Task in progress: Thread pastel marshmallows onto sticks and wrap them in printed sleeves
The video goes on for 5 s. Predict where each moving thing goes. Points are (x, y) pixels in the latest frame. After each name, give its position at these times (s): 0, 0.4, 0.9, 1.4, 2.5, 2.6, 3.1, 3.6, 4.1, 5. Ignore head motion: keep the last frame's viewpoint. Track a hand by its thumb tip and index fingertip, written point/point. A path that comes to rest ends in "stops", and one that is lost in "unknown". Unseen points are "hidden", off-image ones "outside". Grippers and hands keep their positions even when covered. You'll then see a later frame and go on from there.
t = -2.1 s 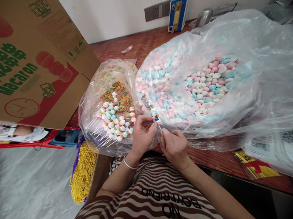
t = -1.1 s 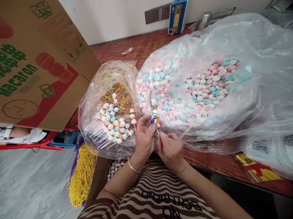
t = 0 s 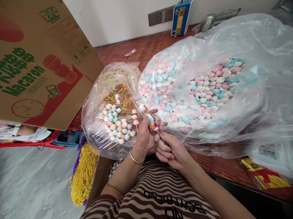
marshmallow skewer in printed sleeve: (149, 118) (151, 119) (156, 112) (156, 110) (167, 113) stops
left hand: (147, 113)/(156, 112) (154, 114)/(156, 119) (164, 123)/(164, 121) (160, 119)/(160, 124) (164, 124)/(166, 123) (163, 124)/(165, 123) (162, 124)/(160, 124) (166, 124)/(162, 119) (167, 124)/(164, 120) (168, 124)/(162, 117)
right hand: (159, 132)/(155, 140) (158, 135)/(160, 143) (162, 134)/(157, 130) (165, 132)/(163, 136) (167, 127)/(167, 133) (167, 128)/(166, 134) (168, 127)/(166, 124) (169, 124)/(167, 121) (169, 126)/(165, 125) (173, 127)/(172, 126)

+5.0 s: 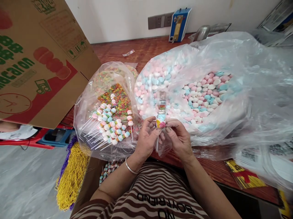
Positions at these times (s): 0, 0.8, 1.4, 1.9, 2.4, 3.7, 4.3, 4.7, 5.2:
marshmallow skewer in printed sleeve: (162, 116) (164, 117) (166, 119) (156, 114) (151, 114) (145, 132) (150, 121) (151, 116) (161, 114)
left hand: (162, 127)/(156, 119) (161, 127)/(158, 124) (160, 128)/(158, 125) (157, 122)/(153, 123) (156, 121)/(152, 122) (140, 108)/(140, 112) (158, 121)/(158, 116) (162, 124)/(161, 126) (167, 134)/(168, 126)
right hand: (167, 129)/(165, 128) (164, 130)/(160, 128) (164, 132)/(161, 131) (158, 136)/(156, 134) (154, 139)/(152, 135) (154, 148)/(151, 152) (159, 139)/(158, 147) (160, 136)/(157, 138) (163, 125)/(163, 118)

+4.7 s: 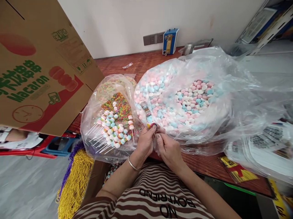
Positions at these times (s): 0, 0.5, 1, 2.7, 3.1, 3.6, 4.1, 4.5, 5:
marshmallow skewer in printed sleeve: (149, 119) (158, 117) (159, 116) (157, 115) (157, 114) (160, 112) (156, 114) (155, 111) (161, 113)
left hand: (158, 125)/(158, 127) (163, 133)/(163, 127) (157, 123)/(155, 116) (156, 120)/(155, 125) (162, 124)/(161, 120) (162, 127)/(162, 127) (162, 126)/(160, 126) (158, 124)/(157, 126) (164, 127)/(160, 128)
right hand: (158, 136)/(156, 138) (160, 126)/(159, 120) (160, 126)/(155, 124) (157, 123)/(157, 121) (158, 126)/(160, 116) (162, 123)/(162, 121) (160, 124)/(157, 127) (159, 123)/(159, 123) (165, 124)/(161, 120)

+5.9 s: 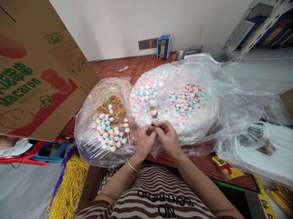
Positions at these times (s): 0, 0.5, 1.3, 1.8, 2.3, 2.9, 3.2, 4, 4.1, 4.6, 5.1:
marshmallow skewer in printed sleeve: (154, 116) (150, 117) (147, 120) (144, 120) (144, 120) (140, 118) (144, 120) (153, 120) (155, 120) (155, 125) (152, 122)
left hand: (159, 130)/(158, 130) (155, 127)/(156, 131) (154, 131)/(155, 135) (154, 129)/(158, 132) (154, 129)/(158, 130) (150, 126)/(151, 129) (153, 129)/(153, 132) (158, 131)/(161, 132) (161, 133)/(165, 135) (160, 136)/(165, 136) (160, 132)/(163, 131)
right hand: (155, 127)/(157, 125) (154, 129)/(156, 131) (158, 135)/(155, 138) (153, 137)/(151, 140) (154, 136)/(151, 127) (156, 140)/(153, 138) (157, 141)/(154, 143) (155, 133)/(154, 129) (155, 131)/(151, 132) (161, 135)/(160, 145) (157, 134)/(156, 141)

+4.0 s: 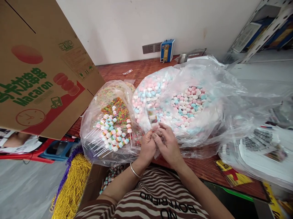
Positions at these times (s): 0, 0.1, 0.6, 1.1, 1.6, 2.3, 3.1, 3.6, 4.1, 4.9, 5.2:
marshmallow skewer in printed sleeve: (154, 121) (156, 121) (156, 126) (153, 123) (157, 130) (161, 125) (171, 130) (173, 136) (191, 150) (184, 143) (185, 144)
gold twist tie: hidden hidden hidden hidden hidden hidden hidden (204, 167) (179, 152) (175, 150) (175, 149)
left hand: (159, 131)/(162, 133) (162, 134)/(166, 136) (161, 136)/(166, 137) (160, 133)/(164, 132) (164, 145)/(162, 144) (170, 138)/(164, 140) (176, 145)/(172, 145) (173, 143)/(171, 146) (174, 151)/(179, 151) (171, 148)/(175, 148) (172, 150)/(177, 149)
right hand: (156, 134)/(155, 130) (156, 132)/(152, 132) (161, 135)/(161, 146) (158, 134)/(157, 142) (167, 145)/(163, 153) (200, 153)/(199, 153) (213, 168)/(209, 167) (203, 167)/(201, 170) (183, 157)/(181, 160) (178, 154)/(176, 158) (176, 151)/(175, 156)

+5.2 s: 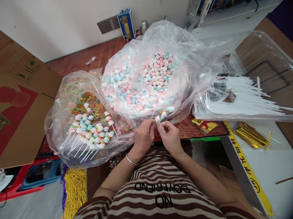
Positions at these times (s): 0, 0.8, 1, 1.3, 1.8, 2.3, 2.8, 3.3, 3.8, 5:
marshmallow skewer in printed sleeve: (163, 115) (159, 113) (161, 114) (161, 114) (159, 113) (147, 135) (140, 160) (138, 156) hidden hidden
gold twist tie: (156, 123) (154, 123) (155, 124) (154, 123) (156, 123) (152, 124) (141, 133) hidden hidden hidden
left hand: (153, 125)/(157, 123) (156, 122)/(153, 123) (156, 122)/(153, 124) (152, 124)/(154, 124) (155, 124)/(156, 124) (146, 131)/(150, 125) (145, 145)/(135, 109) (137, 136)/(111, 110) (94, 190)/(73, 168) (127, 131)/(128, 131)
right hand: (157, 124)/(158, 129) (156, 122)/(157, 125) (158, 122)/(158, 125) (156, 124)/(159, 128) (158, 123)/(159, 127) (151, 126)/(154, 128) (144, 136)/(146, 140) (127, 146)/(133, 145) (90, 177)/(86, 179) (157, 128)/(153, 129)

